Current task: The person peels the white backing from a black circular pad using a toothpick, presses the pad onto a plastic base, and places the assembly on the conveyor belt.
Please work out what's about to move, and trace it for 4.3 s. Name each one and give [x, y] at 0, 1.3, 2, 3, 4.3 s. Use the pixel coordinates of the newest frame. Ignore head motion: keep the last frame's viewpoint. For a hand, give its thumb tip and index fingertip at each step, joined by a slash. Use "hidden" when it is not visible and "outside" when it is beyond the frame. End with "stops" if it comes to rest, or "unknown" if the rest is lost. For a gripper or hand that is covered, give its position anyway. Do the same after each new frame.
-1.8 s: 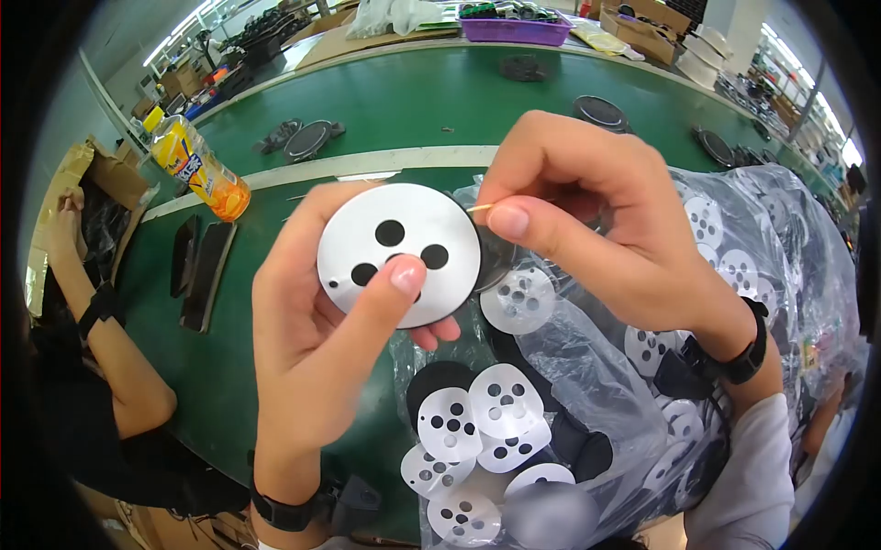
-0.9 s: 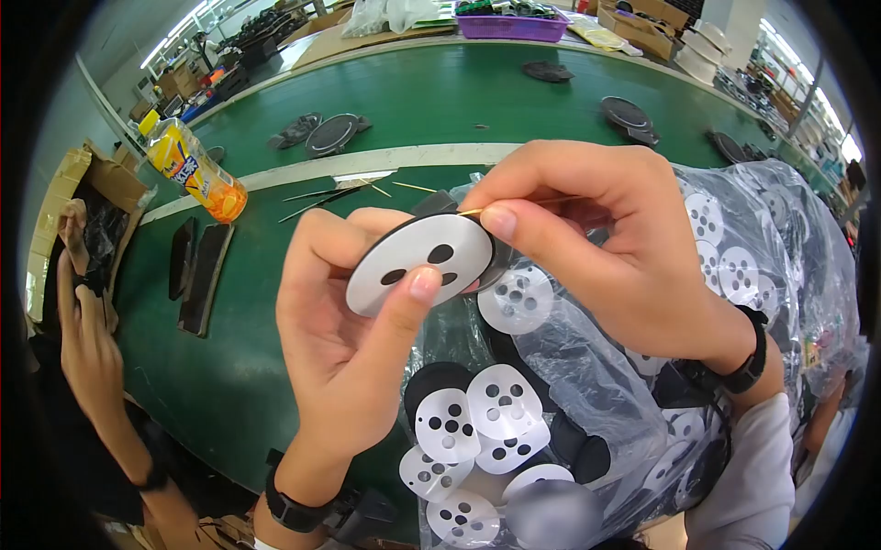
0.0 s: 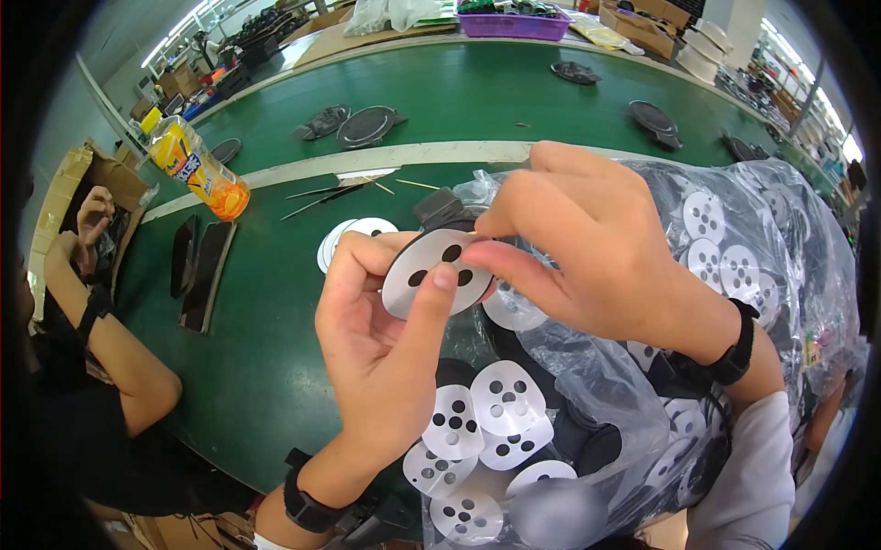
wooden toothpick: hidden [562, 173] hidden [622, 111] hidden
black circular pad: [439, 271] [384, 235] [463, 312] [521, 129] [413, 310]
white perforated backing: [438, 275] [520, 445] stops
smoky plastic base: [463, 234] [463, 234] [463, 234] [463, 234] [405, 337]
left hand: [445, 275]/[417, 266] [323, 198]/[364, 206] [452, 290]/[479, 262] [443, 253]/[424, 232] [322, 247]/[407, 234]
right hand: [481, 255]/[507, 232] [510, 187]/[503, 224] [479, 355]/[450, 281] [558, 123]/[510, 126] [478, 359]/[428, 312]

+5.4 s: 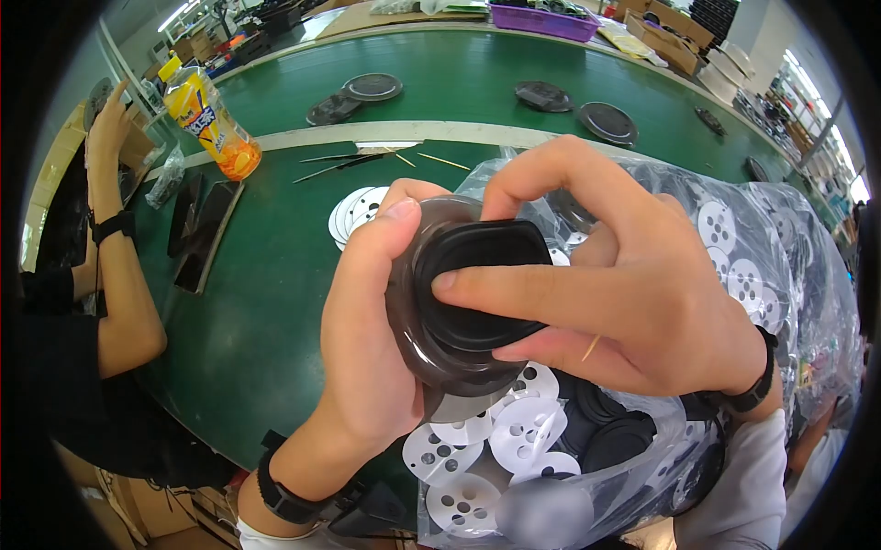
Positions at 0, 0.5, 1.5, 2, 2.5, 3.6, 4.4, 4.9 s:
wooden toothpick: [591, 348] [584, 339] hidden hidden hidden [529, 226] [533, 244] hidden
black circular pad: [482, 285] [481, 285] [525, 131] [556, 23] stops
smoky plastic base: [461, 300] [462, 297] [522, 138] [556, 25] stops
black circular pad: [413, 243] [413, 243] [413, 243] [413, 243] [404, 240] [471, 259] [490, 263] [504, 250]
white perforated backing: [413, 243] [413, 243] [413, 243] [413, 243] [404, 239] [459, 269] [473, 272] [482, 266]
smoky plastic base: [578, 209] [578, 209] [578, 209] [588, 201] [591, 189] [629, 157] stops
left hand: [394, 201]/[472, 212] [403, 192]/[467, 213] [396, 168]/[427, 151] [401, 189]/[429, 183] [401, 261]/[388, 217] [477, 268]/[448, 222] [485, 267]/[491, 223] [508, 275]/[490, 208]
right hand: [513, 351]/[476, 285] [516, 339]/[479, 289] [582, 103]/[572, 128] [593, 165]/[608, 148] [591, 153]/[604, 138] [574, 234]/[552, 219] [577, 259]/[589, 243] [545, 246]/[615, 258]

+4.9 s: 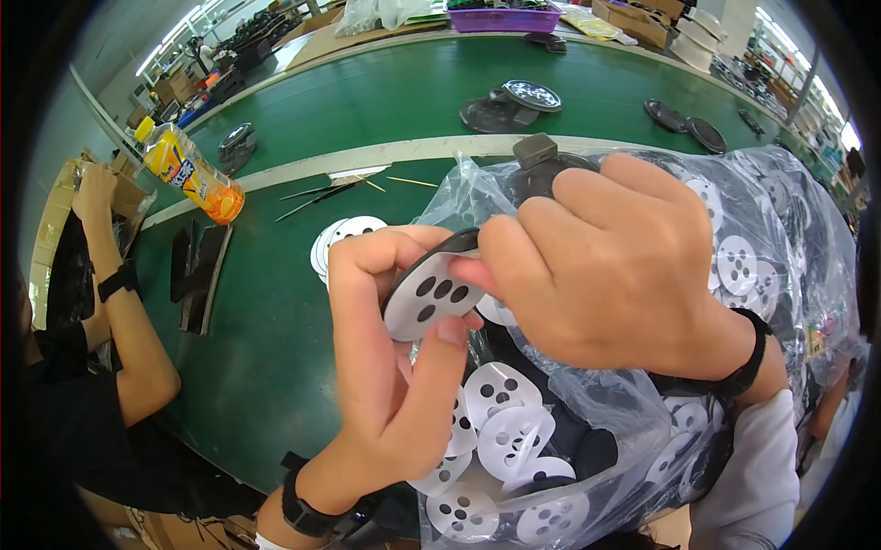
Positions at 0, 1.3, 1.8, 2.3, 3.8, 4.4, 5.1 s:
black circular pad: [434, 283] [361, 213] [417, 233] [484, 306] [426, 264] [451, 234] [461, 197]
white perforated backing: [435, 291] [455, 430] stops
smoky plastic base: [551, 173] [551, 173] [557, 189] [552, 126] [351, 201] [361, 197] [402, 214]
left hand: [444, 305]/[418, 244] [303, 214]/[316, 219] [352, 221]/[375, 221] [416, 266]/[435, 259] [377, 231]/[340, 198] [375, 255]/[333, 185] [447, 289]/[373, 179]
right hand: [492, 265]/[561, 270] [473, 308]/[494, 307] [563, 162]/[565, 134] [545, 122]/[545, 111] [461, 295]/[449, 267] [506, 234]/[444, 182] [535, 201]/[471, 180]

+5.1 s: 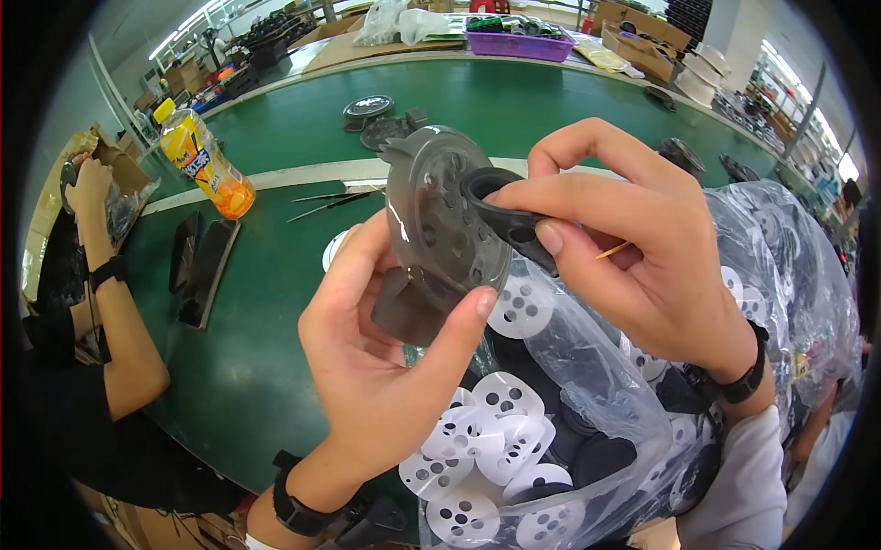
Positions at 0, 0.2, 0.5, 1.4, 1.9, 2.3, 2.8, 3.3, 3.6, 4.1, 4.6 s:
wooden toothpick: [613, 250] [612, 255] [609, 257] [591, 270] [574, 280] [581, 259] [580, 262] [614, 224] [608, 211] hidden hidden
black circular pad: [507, 213] [508, 211] [509, 213] [524, 212] [532, 215] [551, 233] [551, 243] [549, 269] [533, 288] [559, 137] [669, 102]
smoky plastic base: [445, 224] [460, 222] [470, 229] [495, 235] [506, 235] [511, 241] [516, 245] [508, 265] [496, 278] [533, 144] [673, 104]
left hand: [482, 295]/[419, 189] [498, 311]/[427, 201] [512, 325]/[449, 211] [517, 328]/[461, 224] [503, 326]/[462, 229] [522, 316]/[487, 225] [516, 306]/[486, 224] [418, 260]/[448, 211] [394, 274]/[438, 208] [387, 218]/[406, 201] [404, 244]/[420, 229]
right hand: [564, 223]/[515, 200] [570, 222]/[515, 198] [569, 225]/[516, 202] [588, 238]/[549, 217] [598, 256]/[558, 233] [565, 267]/[562, 219] [572, 235]/[560, 211] [548, 247]/[542, 229] [545, 272]/[542, 231] [576, 132]/[607, 172] [616, 130]/[617, 138]

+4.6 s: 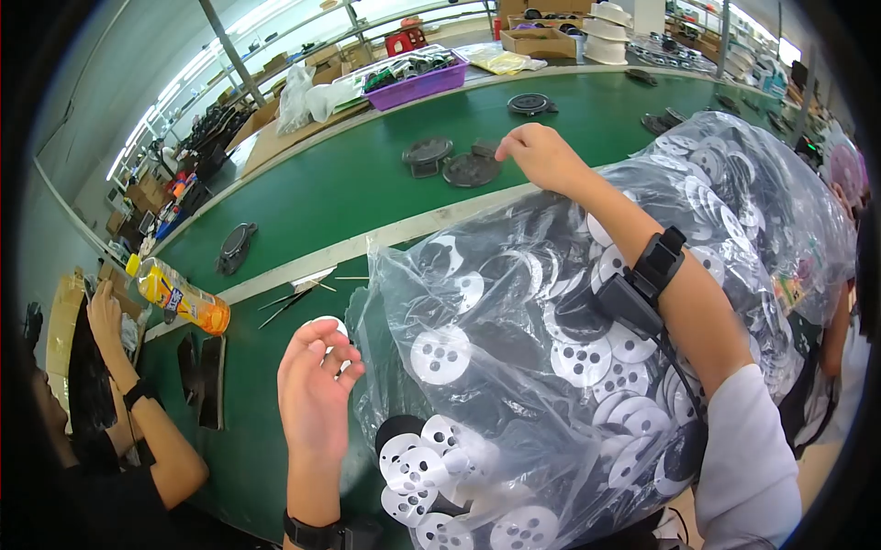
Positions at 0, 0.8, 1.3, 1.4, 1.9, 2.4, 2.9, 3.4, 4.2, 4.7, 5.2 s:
wooden toothpick: hidden hidden hidden hidden hidden hidden [346, 350] [349, 372] [369, 369] hidden hidden
black circular pad: [322, 367] [322, 367] [322, 367] [322, 367] [322, 367] [322, 370] [284, 380] [306, 402] [322, 396] [315, 393] [304, 401]
white perforated backing: [322, 367] [322, 367] [322, 367] [322, 367] [322, 367] [324, 369] [291, 377] [321, 403] [341, 395] [354, 391] [374, 451]
smoky plastic base: [428, 155] [428, 155] [431, 139] [407, 129] [409, 301] stops
smoky plastic base: [471, 168] [457, 119] [452, 132] [434, 122] [445, 284] stops
left hand: [315, 343]/[330, 324] [322, 344]/[333, 342] [308, 336]/[300, 318] [302, 338]/[295, 322] [276, 330]/[264, 316] [321, 380]/[301, 350] [279, 373]/[272, 366] [327, 407]/[305, 366] [334, 391]/[324, 368] [301, 403]/[337, 357] [246, 373]/[302, 377]
right hand: [499, 150]/[509, 154] [473, 116]/[488, 123] [447, 117]/[462, 125] [432, 104]/[441, 112] [429, 252]/[435, 219] [283, 253]/[296, 261] [343, 350]/[347, 340] [354, 371]/[347, 356] [382, 362]/[377, 353] [378, 364]/[387, 356] [403, 458]/[383, 458]

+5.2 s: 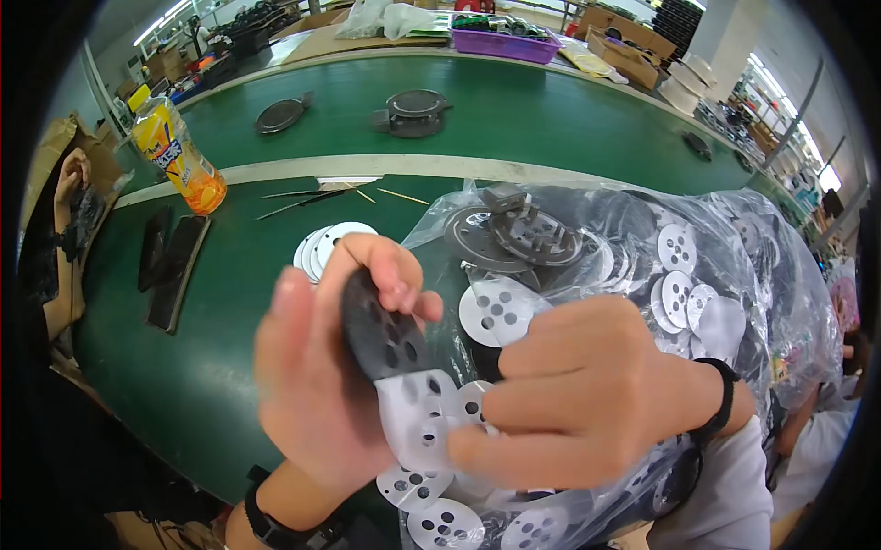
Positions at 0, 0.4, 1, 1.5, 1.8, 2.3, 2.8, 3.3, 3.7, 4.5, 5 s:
wooden toothpick: hidden hidden hidden hidden hidden [637, 189] [620, 255] [597, 319] [583, 367] [567, 364] [572, 312]
black circular pad: [381, 330] [342, 303] [470, 283] [545, 164] [560, 130] [543, 220] [484, 355] [473, 310] [461, 338] [464, 357] [465, 362]
white perforated backing: [418, 417] [440, 455] [440, 455] [440, 455] [440, 455] [440, 455] [440, 455] hidden hidden hidden hidden
smoky plastic base: [486, 239] [486, 239] [486, 239] [486, 239] [486, 239] [389, 235] [395, 336] [400, 354] [414, 362] [423, 365] [427, 368]
left hand: [286, 259]/[385, 290] [260, 294]/[316, 253] [479, 345]/[477, 338] [475, 298]/[448, 236] [436, 276]/[459, 249] [306, 213]/[314, 205] [285, 220]/[435, 225] [315, 343]/[419, 234] [361, 393]/[425, 243] [312, 366]/[442, 269] [355, 367]/[462, 259]
right hand: [493, 434]/[478, 433] [478, 408]/[506, 366] [494, 383]/[470, 225] [568, 159]/[529, 129] [591, 123]/[552, 103] [597, 210]/[521, 173] [513, 320]/[412, 318] [488, 395]/[454, 303] [475, 408]/[448, 327] [479, 378]/[449, 329] [476, 359]/[453, 326]

